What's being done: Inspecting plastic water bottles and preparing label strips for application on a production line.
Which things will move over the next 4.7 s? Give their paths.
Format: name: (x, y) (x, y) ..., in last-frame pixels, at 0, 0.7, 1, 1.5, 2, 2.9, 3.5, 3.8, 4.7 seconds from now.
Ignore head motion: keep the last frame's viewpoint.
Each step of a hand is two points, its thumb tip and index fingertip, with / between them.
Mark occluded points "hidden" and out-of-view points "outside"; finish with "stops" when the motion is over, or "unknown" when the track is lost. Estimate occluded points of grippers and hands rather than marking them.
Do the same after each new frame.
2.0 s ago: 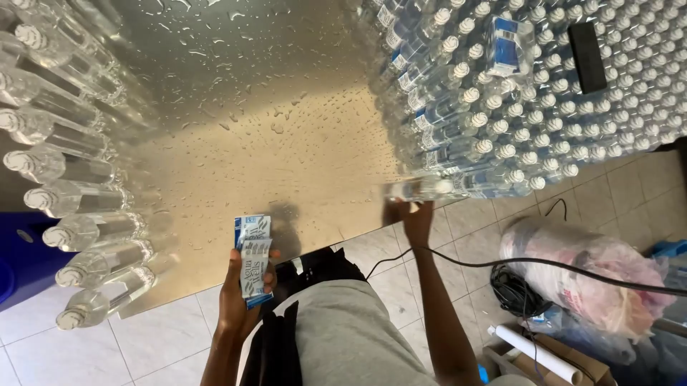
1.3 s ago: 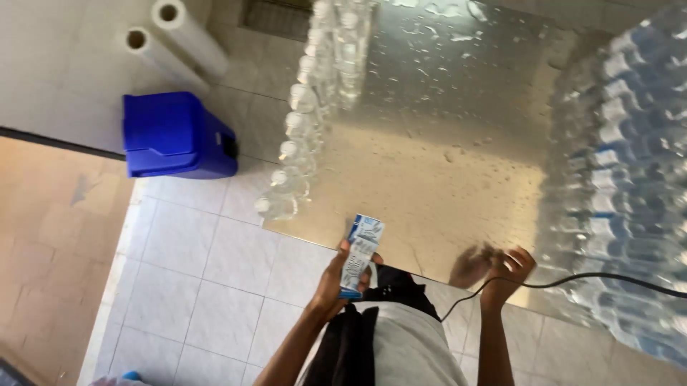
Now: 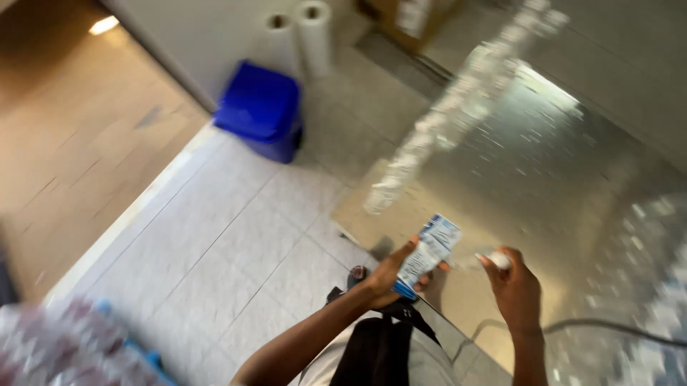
stack of blue and white labels: (426, 255) (466, 295) (455, 285) (395, 244) (407, 235) (401, 258) (400, 262) (430, 262) (448, 274)
clear water bottle: (481, 262) (494, 261) (494, 261) (494, 261) (494, 261) (475, 258) (478, 256) (526, 320) outside
blue and white label sleeve: hidden hidden (497, 290) (495, 255) (491, 257) (465, 255) hidden hidden hidden
left hand: (415, 240)/(442, 245) (474, 267)/(483, 302) (452, 262)/(467, 291) (389, 230)/(408, 253) (400, 224)/(412, 255) (389, 241)/(412, 254) (392, 248)/(410, 263) (430, 245)/(441, 254) (448, 258)/(461, 266)
right hand: (482, 262)/(498, 255) (479, 288)/(490, 283) (507, 286)/(513, 277) (506, 269)/(512, 256) (474, 274)/(511, 251) (457, 266)/(482, 255) (461, 257)/(480, 247) (506, 312)/(536, 315) outside

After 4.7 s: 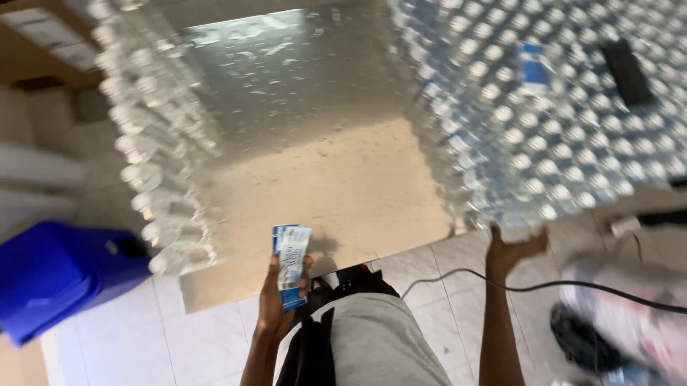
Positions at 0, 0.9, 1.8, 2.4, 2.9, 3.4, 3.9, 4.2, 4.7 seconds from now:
stack of blue and white labels: (291, 265) (265, 299) (291, 223) (270, 271) (256, 279) (267, 260) (259, 259) (257, 261) (259, 252)
clear water bottle: hidden (171, 104) (322, 161) (322, 161) (322, 161) (322, 161) (325, 159) (328, 158) (318, 153)
blue and white label sleeve: hidden hidden hidden (294, 239) (314, 152) (322, 148) (320, 161) (320, 163) (308, 158)
left hand: (273, 259)/(297, 244) (243, 306)/(271, 283) (269, 215)/(298, 208) (252, 262)/(288, 265) (236, 270)/(269, 257) (244, 248)/(283, 251) (236, 250)/(274, 250) (234, 258)/(267, 251) (238, 244)/(274, 239)
right hand: (494, 221)/(547, 227) (160, 117)/(156, 77) (327, 173)/(334, 148) (301, 231)/(299, 216) (325, 146)/(323, 133) (321, 165)/(341, 138) (316, 173)/(335, 149) (316, 175)/(333, 154) (314, 169)/(339, 131)

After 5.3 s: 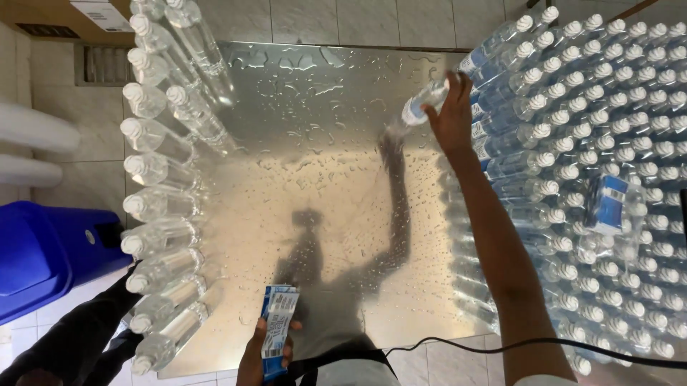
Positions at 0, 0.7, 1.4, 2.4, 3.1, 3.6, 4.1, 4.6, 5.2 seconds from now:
stack of blue and white labels: (278, 327) (300, 327) (270, 372) (323, 360) (303, 345) (296, 345) (293, 351) (284, 360) (297, 331)
clear water bottle: (421, 106) (439, 80) (453, 60) stops
clear water bottle: (200, 118) (200, 118) (226, 146) (341, 290) (341, 290) (341, 290) (345, 274) (350, 260) (356, 253)
blue and white label sleeve: (414, 112) (434, 83) (450, 62) stops
blue and white label sleeve: hidden hidden hidden hidden (348, 315) (346, 302) (338, 286) (340, 270) (348, 261)
left hand: (260, 318)/(286, 310) (279, 323)/(303, 312) (246, 373)/(278, 344) (308, 353)/(343, 343) (283, 341)/(319, 328) (272, 340)/(308, 325) (267, 349)/(301, 331) (260, 357)/(298, 342) (279, 329)/(301, 306)

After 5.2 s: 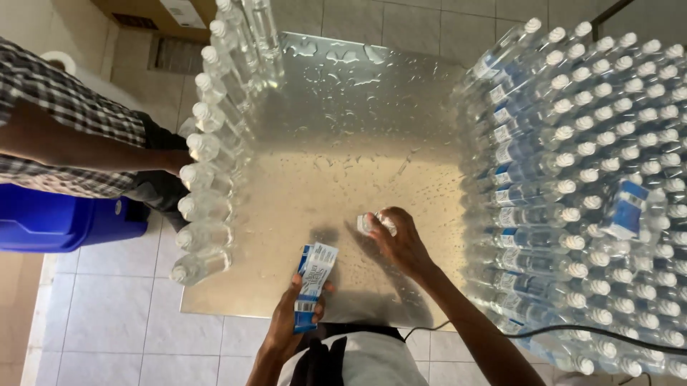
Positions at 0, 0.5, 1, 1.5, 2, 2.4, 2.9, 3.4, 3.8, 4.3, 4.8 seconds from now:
stack of blue and white labels: (312, 285) (305, 292) (308, 297) outside (29, 308) (207, 174) (287, 341) (283, 352) (288, 337) (273, 333) (270, 336)
clear water bottle: (375, 224) (480, 86) (488, 90) stops
clear water bottle: (263, 30) (263, 30) (263, 30) (247, 29) (315, 167) (338, 261) (339, 271) (339, 271) (339, 271) (339, 271) (345, 260)
blue and white label sleeve: (367, 224) (474, 88) (473, 90) hidden hidden hidden hidden hidden hidden hidden hidden
blue and white label sleeve: hidden hidden hidden hidden hidden hidden hidden (304, 335) (347, 311) (354, 265) (352, 254)
left hand: (297, 277)/(318, 266) (288, 284)/(310, 276) (289, 293)/(312, 282) outside/(272, 366) outside/(29, 286) (164, 178)/(220, 151) (273, 327)/(306, 340) (271, 341)/(308, 348) (271, 322)/(309, 326) (253, 327)/(290, 307) (249, 332)/(287, 312)
right hand: (373, 231)/(373, 213) (478, 83)/(505, 45) (358, 107)/(361, 70) (248, 27)/outside (322, 166)/(314, 141) (344, 264)/(344, 243) (304, 322)/(304, 298) (321, 325)/(321, 312) (358, 294)/(359, 279) (367, 268)/(366, 253) (353, 273)/(372, 242)

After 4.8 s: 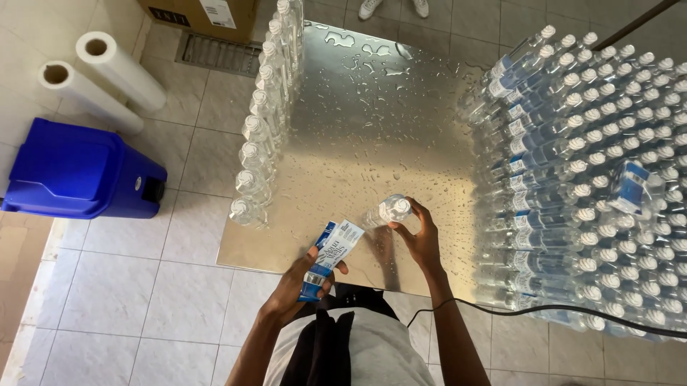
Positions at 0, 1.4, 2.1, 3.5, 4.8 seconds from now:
stack of blue and white labels: (327, 259) (331, 260) (350, 252) (332, 234) (323, 248)
clear water bottle: (388, 211) (388, 209) (521, 89) hidden hidden
clear water bottle: (248, 212) (248, 212) (248, 212) (372, 210) (381, 214)
blue and white label sleeve: (392, 209) (383, 210) (508, 98) hidden hidden
left hand: (314, 250)/(340, 244) (318, 247)/(340, 248) (337, 237)/(354, 240) (320, 221)/(344, 219) (311, 232)/(335, 228)
right hand: (392, 226)/(410, 200) (374, 221)/(396, 196) (513, 87)/(543, 67) (369, 208)/(373, 199) (407, 213)/(406, 194)

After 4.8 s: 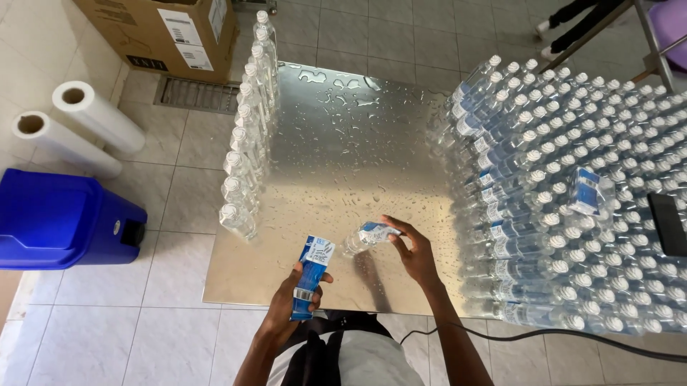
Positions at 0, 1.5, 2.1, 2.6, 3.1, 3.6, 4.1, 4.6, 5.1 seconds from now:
stack of blue and white labels: (310, 278) (278, 291) (295, 277) (315, 263) (318, 271) (296, 303) (285, 285) (330, 271) (330, 280)
clear water bottle: (365, 238) (370, 237) (365, 235) (451, 151) (482, 125) hidden hidden hidden hidden
clear water bottle: (238, 222) (238, 222) (238, 222) (238, 222) (238, 222) (239, 216) (313, 229) (358, 238) (358, 238)
blue and white label sleeve: (376, 232) (362, 240) (359, 236) (443, 156) hidden hidden hidden hidden hidden
left hand: (297, 263)/(321, 256) (256, 281)/(290, 280) (280, 266)/(304, 257) (301, 250)/(322, 242) (302, 261)/(324, 256) (272, 296)/(300, 284) (269, 282)/(301, 285) (317, 254)/(344, 262) (319, 260)/(345, 275)
right hand: (390, 236)/(387, 217) (352, 251)/(371, 227) (360, 245)/(372, 222) (447, 152)/(464, 129) (464, 125)/(494, 103) (236, 229)/(232, 200) (300, 231)/(305, 226) (364, 234)/(370, 217) (354, 250)/(354, 230)

